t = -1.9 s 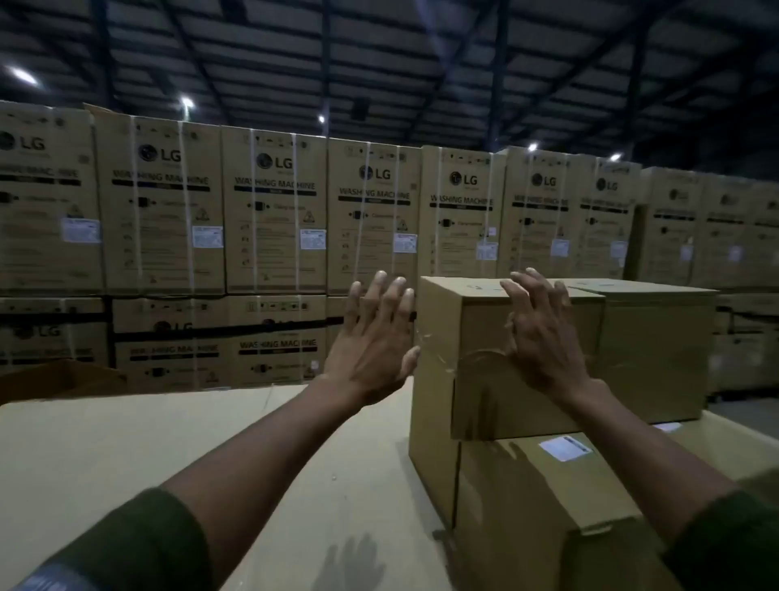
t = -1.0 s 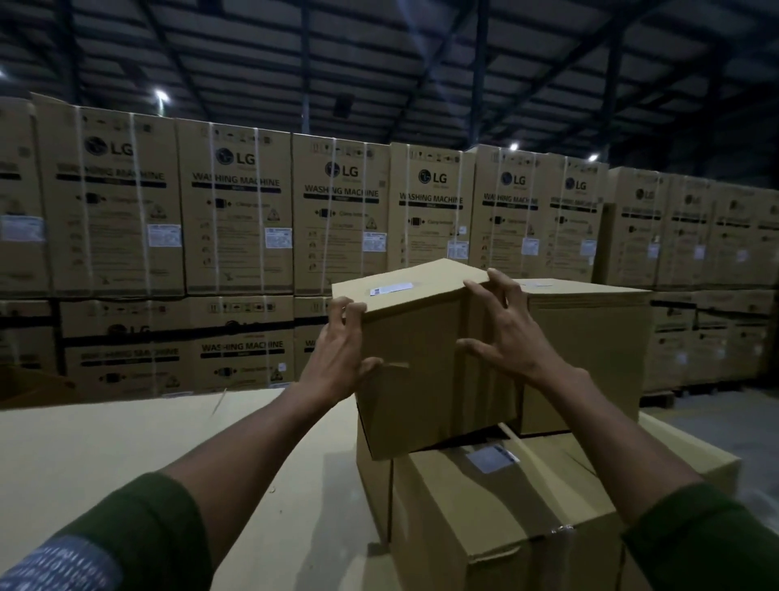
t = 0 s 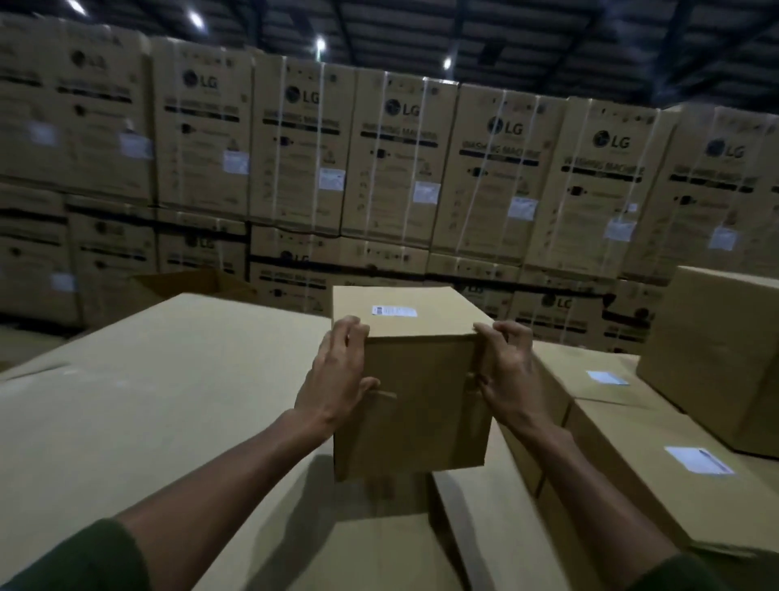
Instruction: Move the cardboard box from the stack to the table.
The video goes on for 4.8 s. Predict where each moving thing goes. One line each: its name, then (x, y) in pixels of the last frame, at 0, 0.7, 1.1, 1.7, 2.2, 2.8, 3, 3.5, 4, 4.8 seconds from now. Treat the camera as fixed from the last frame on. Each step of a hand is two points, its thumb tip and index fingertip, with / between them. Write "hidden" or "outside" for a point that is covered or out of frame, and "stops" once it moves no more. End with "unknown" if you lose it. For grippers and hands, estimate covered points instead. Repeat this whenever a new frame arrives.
small cardboard box: (411, 378) (371, 433) (363, 435) (359, 435) (363, 435) (366, 439) (360, 456) stops
white barcode label: (394, 311) (357, 380) (353, 379) (351, 377) (351, 373) (350, 373) (356, 380) (358, 379) (351, 385) (354, 387)
left hand: (381, 379)/(369, 328) (324, 457)/(321, 400) (311, 443)/(330, 406) (319, 427)/(329, 392) (361, 431)/(344, 397) (314, 415)/(318, 393) (304, 400)/(301, 403) (312, 390)/(310, 373) (306, 402)/(302, 372) (307, 401)/(301, 371)
right hand: (473, 382)/(478, 326) (447, 430)/(442, 412) (470, 441)/(441, 408) (419, 445)/(420, 410) (416, 432)/(407, 408) (426, 415)/(425, 410) (425, 423)/(426, 428) (404, 387)/(404, 389) (356, 364)/(354, 352) (358, 364)/(352, 364)

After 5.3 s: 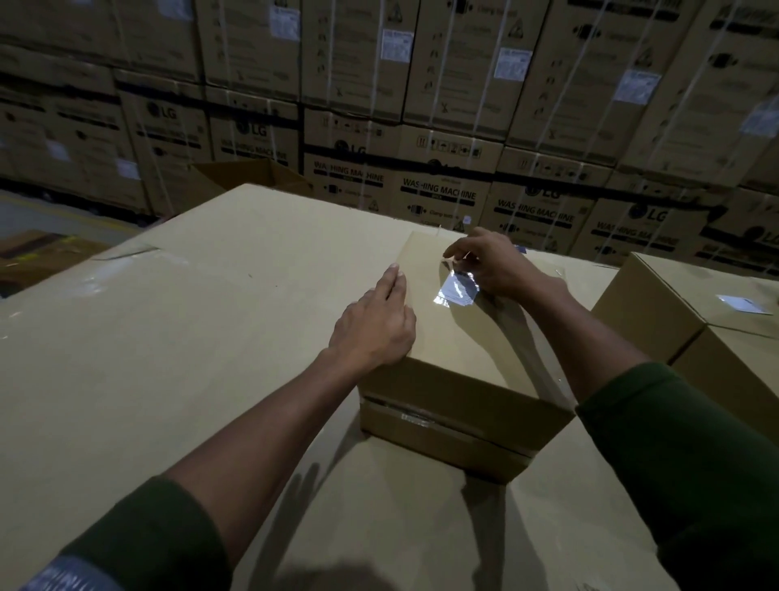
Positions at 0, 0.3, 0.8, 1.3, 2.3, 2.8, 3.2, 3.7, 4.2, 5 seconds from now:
white barcode label: (456, 288) (456, 288) (457, 286) (457, 284) (463, 273) (462, 273) (464, 272) (479, 258) (473, 246) (475, 250)
left hand: (412, 304)/(400, 270) (412, 303)/(400, 269) (414, 300)/(401, 269) (414, 297)/(403, 268) (419, 291)/(407, 266) (407, 285)/(405, 274) (400, 291)/(403, 279) stops
right hand: (460, 267)/(447, 260) (467, 269)/(456, 267) (474, 261)/(468, 261) (481, 276)/(461, 260) (468, 284)/(467, 277) (466, 285)/(466, 273) (466, 284)/(467, 274) (475, 276)/(478, 272) (469, 257)/(477, 250) (476, 259)/(480, 253)

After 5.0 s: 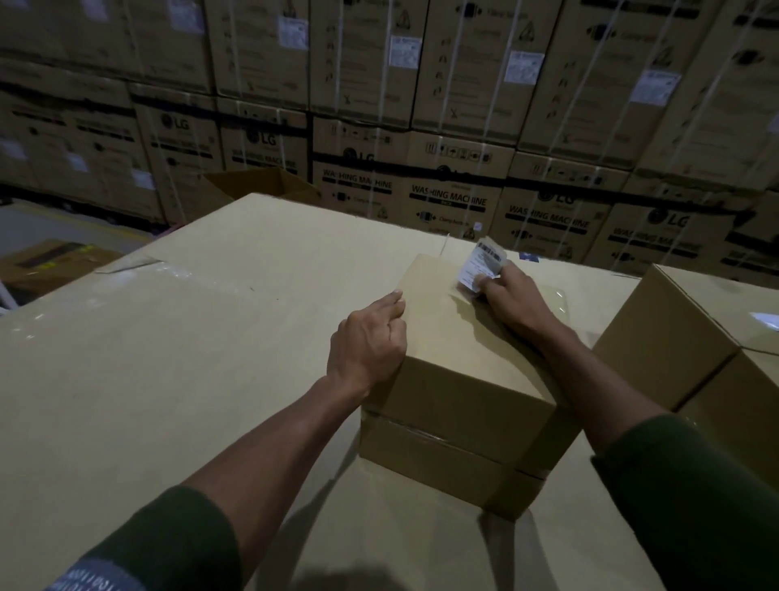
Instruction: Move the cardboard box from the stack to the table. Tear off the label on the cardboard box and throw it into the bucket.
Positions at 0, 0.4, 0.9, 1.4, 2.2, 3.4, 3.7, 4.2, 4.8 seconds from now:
small cardboard box: (467, 384) (468, 383) (468, 384) (468, 384) (463, 389) (618, 587) stops
white barcode label: (481, 266) (466, 285) (467, 264) (488, 275) (504, 313) hidden hidden hidden hidden
left hand: (398, 316)/(406, 301) (398, 315)/(404, 303) (396, 316)/(404, 302) (396, 315)/(405, 303) (400, 316)/(401, 317) outside outside outside outside
right hand: (482, 276)/(486, 269) (465, 300)/(464, 290) (466, 279)/(466, 269) (483, 288)/(483, 279) (495, 338)/(502, 326) unknown

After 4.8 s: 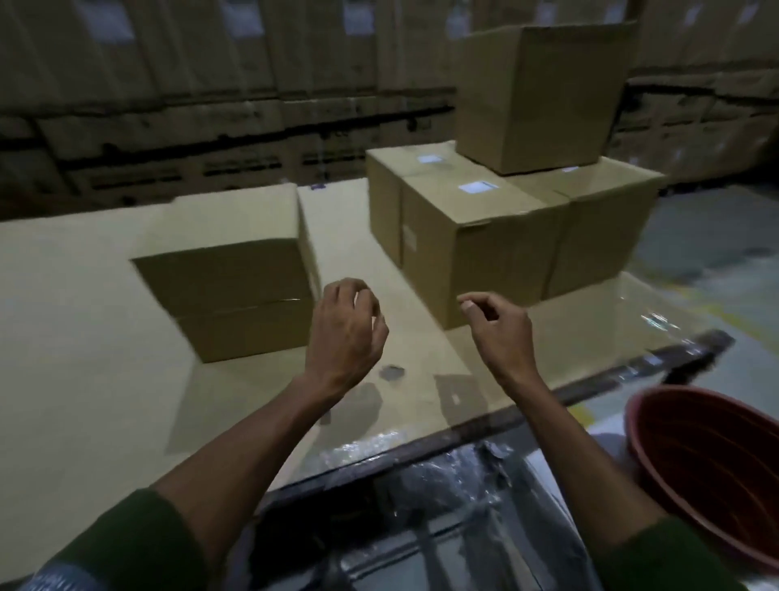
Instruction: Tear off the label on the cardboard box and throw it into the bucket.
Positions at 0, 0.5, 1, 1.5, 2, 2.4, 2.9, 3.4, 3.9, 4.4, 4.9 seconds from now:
small cardboard box: (231, 271) (231, 271) (189, 266) (145, 252) (151, 250) (137, 252) stops
small cardboard box: (478, 241) (478, 241) (478, 241) (478, 241) (478, 241) (478, 241) (478, 241) (478, 241) (478, 246) (472, 247) (451, 259)
white barcode label: (477, 186) (477, 186) (477, 186) (477, 186) (477, 186) (477, 186) (477, 186) (477, 186) (474, 188) (469, 192) (442, 200)
left hand: (373, 316)/(367, 312) (224, 301)/(210, 267) (138, 297)/(109, 247) (73, 274)/(46, 230) (73, 266)/(44, 225) (124, 262)/(88, 213) (302, 243)/(296, 206) (431, 237)/(420, 200) (461, 240)/(453, 204) (453, 243)/(439, 223) (439, 252)/(419, 237)
right hand: (466, 306)/(457, 302) (302, 265)/(301, 247) (208, 258)/(212, 224) (147, 243)/(150, 210) (144, 238)/(146, 205) (185, 216)/(199, 202) (353, 188)/(355, 187) (493, 195)/(493, 201) (503, 205)/(499, 209) (517, 201)/(512, 208) (493, 212)/(489, 206)

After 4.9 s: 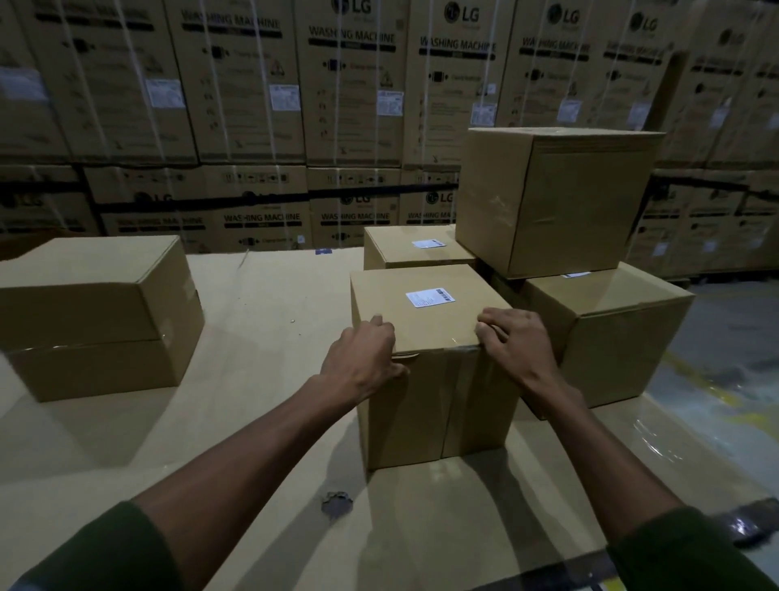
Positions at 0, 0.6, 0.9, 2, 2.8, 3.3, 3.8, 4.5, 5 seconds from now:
small cardboard box: (436, 363) (354, 363) (320, 374) (313, 367) (315, 379) stops
white barcode label: (430, 297) (324, 301) (281, 306) (260, 302) (262, 316) (271, 318) stops
left hand: (409, 368)/(385, 348) (262, 373)/(249, 356) (198, 374)/(203, 342) (162, 344)/(173, 324) (166, 332)/(166, 309) (162, 335)/(161, 309) (164, 333)/(166, 309) stops
right hand: (480, 326)/(479, 316) (371, 330)/(372, 318) (324, 308)/(308, 303) (286, 310)/(297, 312) (243, 294)/(242, 286) (240, 293)/(238, 294) (245, 293)/(245, 293) stops

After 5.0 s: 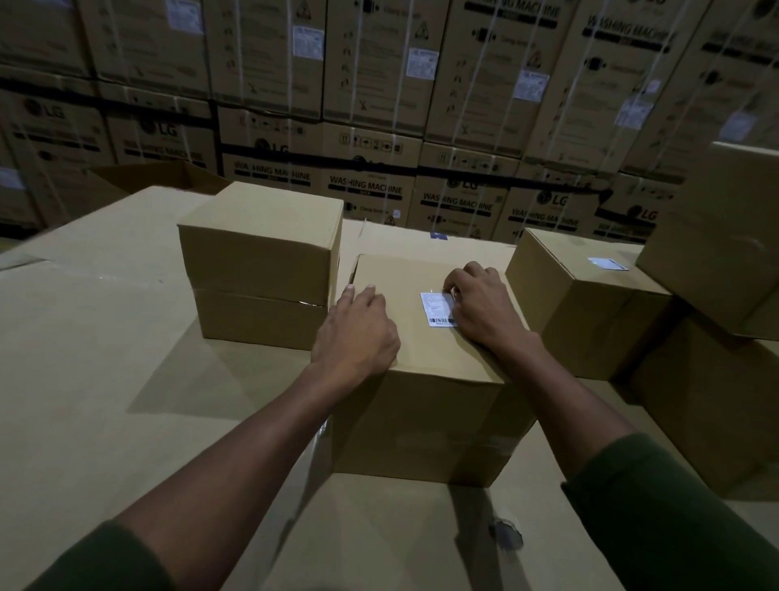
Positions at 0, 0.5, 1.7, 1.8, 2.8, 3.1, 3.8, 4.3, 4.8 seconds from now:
white barcode label: (439, 310) (440, 309) (436, 311) (436, 312) (445, 307) (449, 305) (460, 305) (468, 264) (443, 282)
left hand: (385, 316)/(378, 290) (387, 319)/(378, 290) (387, 323)/(378, 293) (387, 324)/(379, 293) (386, 323)/(377, 293) (387, 323)/(377, 292) (383, 317)/(375, 316) (379, 317)/(375, 328) (378, 324)/(369, 302)
right hand: (454, 290)/(448, 283) (454, 300)/(433, 274) (451, 298)/(431, 276) (449, 296)/(428, 283) (445, 273)/(442, 275) (441, 281)/(440, 274) (461, 320)/(455, 305) (462, 284)/(456, 277) (444, 291)/(440, 282)

